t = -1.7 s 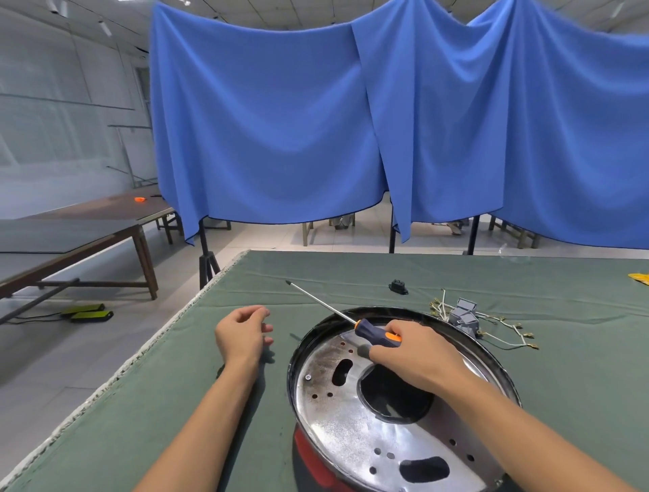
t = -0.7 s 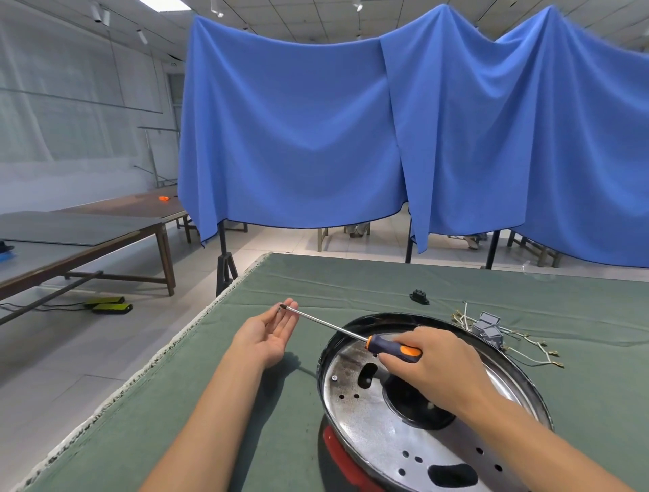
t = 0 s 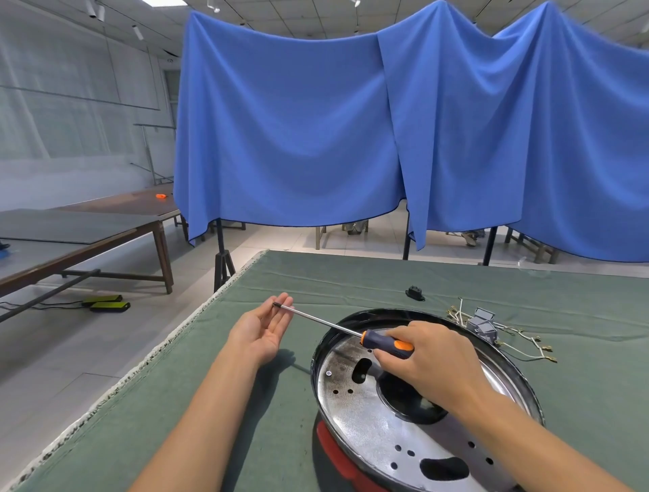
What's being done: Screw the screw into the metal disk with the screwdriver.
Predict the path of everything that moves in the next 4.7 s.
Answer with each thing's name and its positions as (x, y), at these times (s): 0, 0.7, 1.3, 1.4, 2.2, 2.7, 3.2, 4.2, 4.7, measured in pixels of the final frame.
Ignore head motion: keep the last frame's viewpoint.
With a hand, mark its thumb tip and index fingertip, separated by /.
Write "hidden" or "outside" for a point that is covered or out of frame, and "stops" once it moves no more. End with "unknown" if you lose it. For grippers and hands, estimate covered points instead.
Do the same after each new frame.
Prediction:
black and orange screwdriver: (367, 338) (378, 336) (435, 275) (446, 269) (496, 276) (515, 262) (502, 238) (483, 204) (483, 201)
metal disk with red base: (423, 405) (423, 405) (423, 405) (423, 405) (435, 428) (434, 429) (435, 403) (419, 378) (422, 379)
small screw: (276, 304) (285, 305) (316, 285) (322, 283) (387, 283) (397, 322) (387, 308) (346, 296) (344, 295)
left hand: (278, 303)/(284, 299) (283, 303)/(286, 303) (314, 284)/(318, 285) (317, 278)/(323, 282) (323, 357)/(331, 352) (371, 348)/(373, 354) (346, 347)/(344, 331) (336, 335)/(359, 306) (335, 292)/(363, 304)
right hand: (373, 344)/(376, 341) (397, 336)/(393, 338) (411, 266)/(415, 265) (428, 256)/(434, 257) (465, 262)/(470, 264) (482, 242)/(477, 261) (468, 218)/(461, 247) (443, 182)/(436, 215) (440, 178)/(436, 212)

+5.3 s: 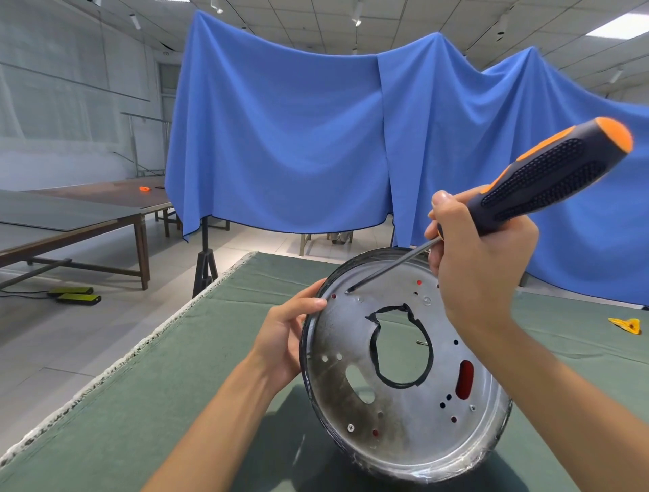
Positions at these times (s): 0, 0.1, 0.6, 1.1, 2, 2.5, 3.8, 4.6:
black and orange screwdriver: (483, 215) (483, 216) (474, 213) (459, 215) (387, 227) (384, 247) (362, 256) (372, 258)
metal disk with red base: (405, 362) (406, 363) (406, 360) (405, 359) (423, 397) stops
small screw: (350, 290) (348, 290) (345, 292) (340, 293) (348, 334) (344, 356) hidden (345, 354)
left hand: (327, 308)/(339, 283) (328, 308)/(339, 283) (337, 307)/(339, 282) (332, 302)/(337, 284) (353, 329)/(350, 329) (330, 339)/(338, 322) (355, 319)/(362, 316) (358, 328)/(360, 339)
right hand: (440, 195)/(442, 230) (438, 195)/(439, 231) (432, 194)/(433, 226) (421, 196)/(422, 232) (360, 213)/(393, 240) (354, 233)/(377, 267) (354, 223)/(356, 223) (354, 201)/(386, 197)

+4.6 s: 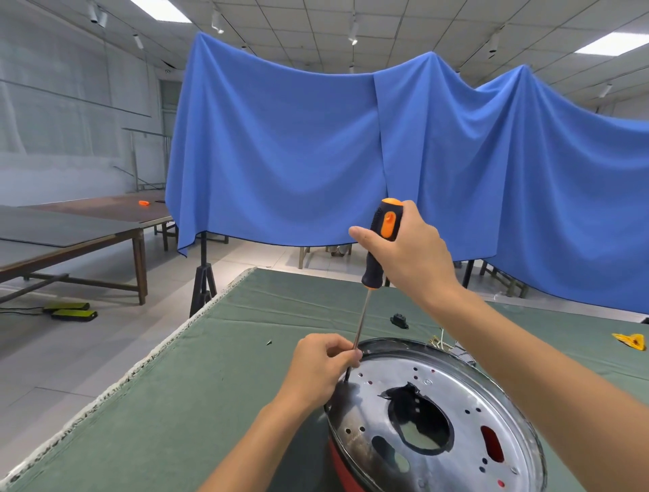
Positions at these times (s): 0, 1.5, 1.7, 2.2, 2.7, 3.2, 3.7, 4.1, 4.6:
left hand: (358, 350)/(361, 362) (338, 363)/(356, 359) (338, 364)/(356, 359) (338, 364)/(350, 368) (336, 364)/(346, 373) (337, 364)/(345, 375) (336, 364)/(343, 373) (336, 365)/(342, 377) (349, 395)/(355, 338)
right hand: (353, 223)/(385, 219) (361, 228)/(395, 231) (360, 238)/(377, 238) (362, 240)/(395, 244) (352, 238)/(364, 238) (367, 224)/(386, 228) (369, 233)/(389, 233) (367, 238)/(387, 235) (364, 231)/(384, 215)

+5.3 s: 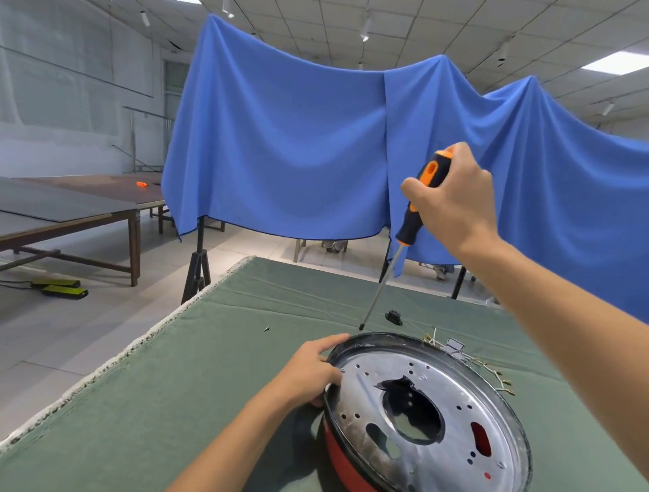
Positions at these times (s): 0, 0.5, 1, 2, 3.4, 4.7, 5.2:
black and orange screwdriver: (407, 236) (379, 256) (375, 323) (371, 323) (366, 324) (372, 309) (451, 301)
small screw: (266, 329) (266, 329) hidden hidden (269, 323) (279, 321) (330, 304)
left hand: (337, 377)/(352, 335) (263, 341)/(270, 334) (266, 321)/(261, 326) (285, 329)/(283, 325) (267, 325)/(274, 325) (280, 321)/(292, 319) (325, 303)/(335, 303)
right hand: (409, 180)/(434, 170) (375, 247)/(404, 232) (373, 322)/(394, 315) (384, 315)/(396, 314) (401, 304)/(406, 315) (380, 304)/(385, 299) (461, 294)/(460, 287)

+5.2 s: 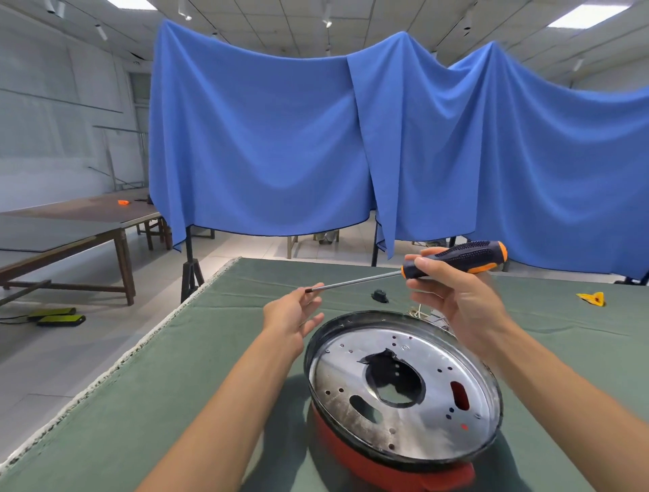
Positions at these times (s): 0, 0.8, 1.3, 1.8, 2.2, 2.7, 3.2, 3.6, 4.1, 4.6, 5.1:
black and orange screwdriver: (411, 270) (478, 272) (477, 268) (416, 260) (418, 266) (394, 250) (378, 241) (361, 244) (326, 240) (320, 251) (312, 245)
metal disk with red base: (402, 394) (402, 394) (390, 379) (391, 377) (393, 377) (381, 353) (379, 352) (385, 356) (380, 357) (385, 377) (385, 376)
small screw: (307, 291) (403, 275) (403, 277) (342, 294) (346, 326) (319, 324) (306, 319) (300, 326) (293, 334) (301, 354) (300, 353)
left hand: (303, 291)/(312, 289) (362, 299)/(368, 295) (338, 311)/(333, 317) (307, 345)/(299, 356) (320, 318)/(309, 338) (292, 308)/(297, 339) (291, 308)/(290, 345) (292, 312)/(294, 347) (290, 313)/(283, 350) (302, 338)/(281, 369) (299, 328)/(302, 333)
right hand: (418, 262)/(419, 256) (469, 267)/(472, 263) (467, 263)/(472, 261) (411, 237)/(415, 250) (420, 230)/(419, 257) (398, 213)/(389, 237) (379, 204)/(375, 226) (357, 206)/(359, 227) (304, 212)/(326, 230) (294, 233)/(303, 240) (287, 243)/(312, 239)

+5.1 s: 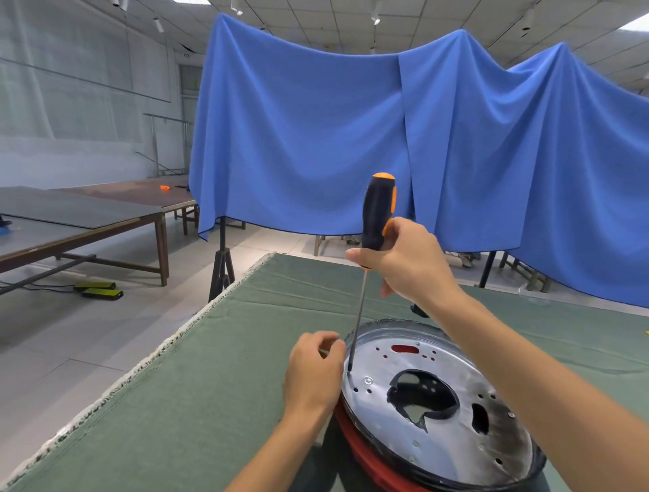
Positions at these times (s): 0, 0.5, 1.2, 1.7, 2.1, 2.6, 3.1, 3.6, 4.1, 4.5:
black and orange screwdriver: (370, 254) (366, 259) (369, 263) (370, 268) (372, 268) (373, 267) (376, 272) (371, 269) (366, 270) (374, 272)
left hand: (342, 338)/(347, 344) (360, 336)/(365, 344) (358, 342)/(365, 352) (355, 345)/(364, 348) (356, 346)/(364, 345) (355, 348)/(365, 348) (357, 350)/(367, 351) (356, 337)/(369, 335) (340, 353)/(367, 352) (341, 352)/(365, 355)
right hand: (343, 249)/(370, 247) (356, 242)/(357, 238) (348, 238)/(368, 233) (342, 228)/(376, 226) (346, 223)/(376, 218) (357, 218)/(373, 196) (356, 203)/(391, 199) (355, 203)/(376, 196) (353, 204)/(380, 206) (356, 206)/(376, 206)

